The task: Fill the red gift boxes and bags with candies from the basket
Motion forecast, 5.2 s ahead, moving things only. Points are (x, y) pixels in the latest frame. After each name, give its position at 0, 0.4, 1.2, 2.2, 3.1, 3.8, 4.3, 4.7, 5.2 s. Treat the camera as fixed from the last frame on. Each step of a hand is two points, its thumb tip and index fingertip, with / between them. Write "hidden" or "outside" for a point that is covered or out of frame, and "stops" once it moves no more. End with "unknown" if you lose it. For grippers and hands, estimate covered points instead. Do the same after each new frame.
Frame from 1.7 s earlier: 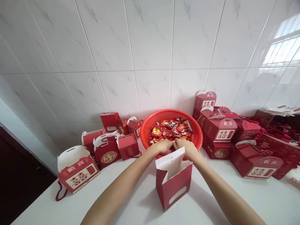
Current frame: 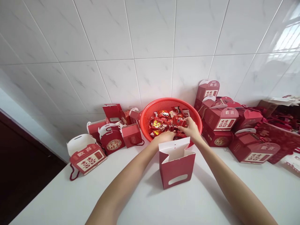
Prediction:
right hand: (178, 126)/(183, 122) (178, 130)/(178, 127) (179, 127)/(180, 122) (180, 122)/(181, 122) (179, 122)/(180, 122) (178, 123)/(178, 123) (180, 123)/(181, 122) (179, 123)/(181, 122) (177, 126)/(179, 125)

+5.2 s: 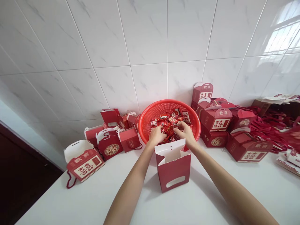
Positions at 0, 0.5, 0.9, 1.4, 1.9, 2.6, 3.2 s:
red gift bag with oval window: (173, 169) (173, 169) (173, 169) (173, 169) (173, 169) (173, 169) (165, 168)
red plastic candy basket: (169, 125) (169, 120) (167, 116) (168, 114) stops
dark red wrapped candy: (176, 127) (176, 128) (173, 120) (176, 117) (175, 119) (182, 148) (180, 148)
left hand: (165, 136)/(163, 127) (165, 130)/(163, 122) (164, 124)/(162, 117) (162, 120)/(162, 115) (160, 119)/(162, 115) (167, 127)/(171, 128) (167, 138)/(170, 137)
right hand: (174, 129)/(175, 127) (173, 129)/(174, 128) (172, 121)/(172, 120) (174, 116)/(175, 117) (174, 115)/(175, 117) (177, 146)/(177, 147) (177, 147)/(178, 149)

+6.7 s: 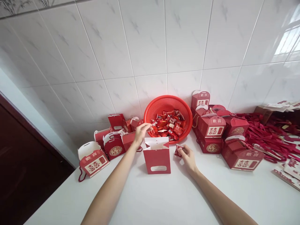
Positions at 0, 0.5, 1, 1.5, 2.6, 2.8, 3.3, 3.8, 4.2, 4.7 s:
left hand: (150, 125)/(152, 126) (160, 126)/(159, 121) (159, 118)/(159, 115) (165, 128)/(165, 122) (161, 130)/(163, 130) (160, 136)/(163, 137) (162, 128)/(162, 120) (158, 112)/(159, 106) (168, 128)/(169, 128) (173, 138)/(182, 130)

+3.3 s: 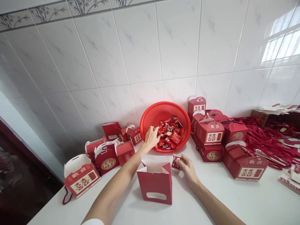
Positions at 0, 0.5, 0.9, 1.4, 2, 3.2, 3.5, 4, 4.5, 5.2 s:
red and white wrapped candy: hidden hidden hidden hidden hidden hidden (168, 145) (169, 145) (171, 146) (166, 153)
left hand: (159, 136)/(159, 128) (154, 118)/(155, 113) (165, 136)/(167, 135) (171, 146)/(180, 137) (161, 122)/(166, 116) (169, 133)/(173, 135) (156, 122)/(159, 122) (167, 146)/(173, 143) (173, 150)/(176, 145) (174, 155)/(169, 156)
right hand: (175, 158)/(177, 161) (174, 158)/(176, 163) (174, 159)/(175, 163) (173, 159)/(176, 163) (173, 160)/(176, 163) (174, 159)/(176, 162) (174, 160)/(176, 162) (174, 160)/(177, 163) (174, 159)/(176, 162) (177, 157)/(176, 155)

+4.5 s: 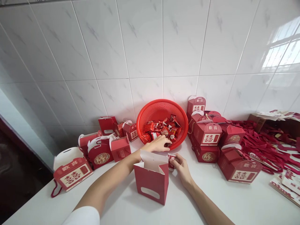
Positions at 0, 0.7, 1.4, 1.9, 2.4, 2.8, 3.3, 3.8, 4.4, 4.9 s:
dark red wrapped candy: (172, 161) (173, 158) (175, 158) (175, 158) (175, 158) (176, 160) (176, 157) stops
red and white wrapped candy: (167, 144) (162, 151) (168, 155) (169, 156) (168, 156) (169, 157) (171, 155) stops
left hand: (169, 149)/(172, 144) (170, 154)/(165, 154) (156, 146)/(159, 145) (157, 138)/(158, 139) (154, 133)/(156, 133) (161, 137)/(166, 133) (164, 132)/(163, 134) (165, 146)/(168, 144) (160, 144)/(164, 146) (152, 142)/(159, 134)
right hand: (169, 158)/(171, 161) (173, 156)/(171, 154) (174, 153)/(171, 152) (175, 153)/(172, 152) (174, 153)/(172, 153) (174, 154)/(172, 154) (176, 153)/(174, 153) stops

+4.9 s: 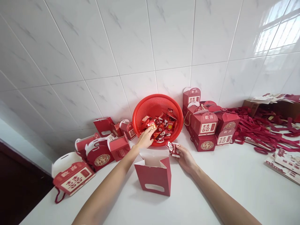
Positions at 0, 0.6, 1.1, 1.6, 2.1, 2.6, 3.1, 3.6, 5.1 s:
dark red wrapped candy: (176, 150) (176, 150) (176, 150) (175, 150) (175, 151) (175, 151) (178, 151) (178, 151) (180, 155)
red and white wrapped candy: (171, 147) (171, 148) (171, 147) (170, 147) (170, 146) (171, 147) (174, 147) (175, 146) (177, 147)
bright red wrapped candy: hidden hidden hidden (157, 136) (161, 140) (166, 143) (170, 146) (171, 148) (152, 158)
left hand: (151, 138)/(157, 129) (149, 140)/(153, 133) (156, 139)/(157, 142) (156, 136)/(156, 139) (161, 137)/(159, 139) (168, 146)/(166, 142) (171, 149)/(169, 145) (171, 145)/(171, 143) (152, 151)/(157, 150)

